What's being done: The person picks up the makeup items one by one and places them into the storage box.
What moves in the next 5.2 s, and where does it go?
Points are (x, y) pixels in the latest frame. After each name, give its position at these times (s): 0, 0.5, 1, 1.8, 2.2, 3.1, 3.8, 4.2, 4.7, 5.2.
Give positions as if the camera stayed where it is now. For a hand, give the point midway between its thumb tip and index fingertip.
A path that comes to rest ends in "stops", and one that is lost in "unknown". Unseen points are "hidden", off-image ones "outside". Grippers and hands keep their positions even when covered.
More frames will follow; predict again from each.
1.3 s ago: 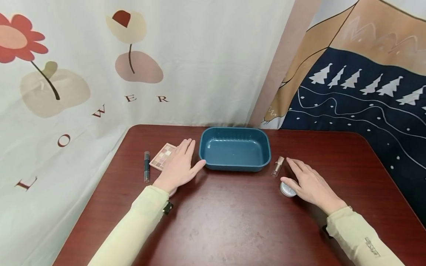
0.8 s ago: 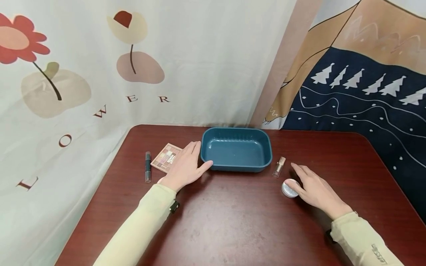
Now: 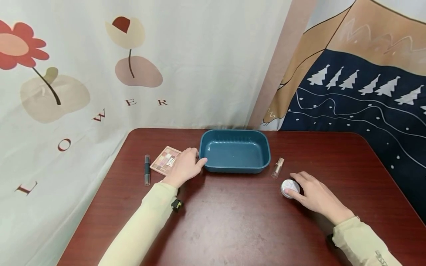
round white-lidded powder jar: (290, 188) (290, 189) (291, 189) (289, 186) (289, 179) (275, 166) (269, 160) (267, 157) (264, 155) (260, 155)
right hand: (283, 184) (281, 189) (281, 190) (281, 186) (281, 179) (267, 166) (261, 160) (259, 157) (256, 155) (252, 154)

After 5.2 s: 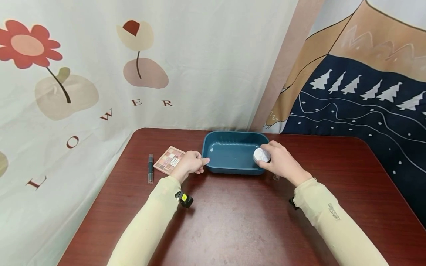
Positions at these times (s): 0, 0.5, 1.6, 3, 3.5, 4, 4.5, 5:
round white-lidded powder jar: (262, 156) (259, 156) (255, 158) (255, 161) stops
right hand: (254, 155) (251, 155) (246, 157) (245, 160) stops

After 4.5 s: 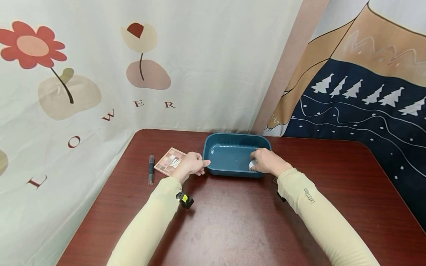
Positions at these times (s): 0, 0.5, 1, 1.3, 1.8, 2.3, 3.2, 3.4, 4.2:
right hand: (245, 164) (245, 165) (246, 163) (248, 161) (253, 158) (259, 156) (270, 154) (273, 155) (277, 162)

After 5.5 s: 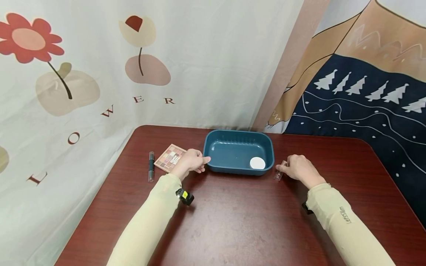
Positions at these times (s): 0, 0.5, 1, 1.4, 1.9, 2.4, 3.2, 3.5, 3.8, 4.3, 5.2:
small clear and gold lipstick tube: (281, 171) (281, 170) (282, 170) (282, 169) (282, 168) (283, 167) (284, 161) (284, 159) (284, 158) (282, 155) (277, 151)
right hand: (276, 170) (275, 172) (276, 171) (278, 172) (279, 172) (279, 169) (280, 164) (281, 163) (281, 162) (278, 157) (272, 152)

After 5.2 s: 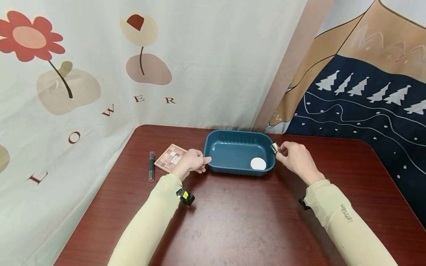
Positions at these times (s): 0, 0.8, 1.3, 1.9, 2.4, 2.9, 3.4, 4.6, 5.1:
small clear and gold lipstick tube: (278, 151) (271, 150) (267, 147) (263, 147) (259, 147) (257, 148) (257, 149) (253, 151) (252, 152)
right hand: (274, 153) (267, 151) (264, 150) (260, 149) (256, 149) (254, 150) (253, 151) (250, 153) (249, 153)

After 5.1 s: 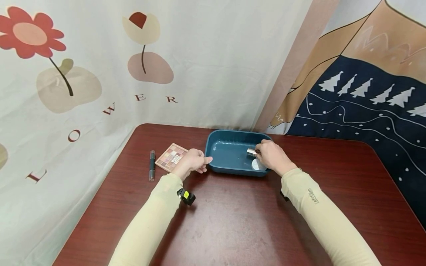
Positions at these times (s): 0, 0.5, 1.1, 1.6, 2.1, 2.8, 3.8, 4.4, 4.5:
right hand: (250, 154) (250, 154) (250, 154) (250, 155) (249, 155) (248, 155) (250, 149) (257, 149) (257, 149)

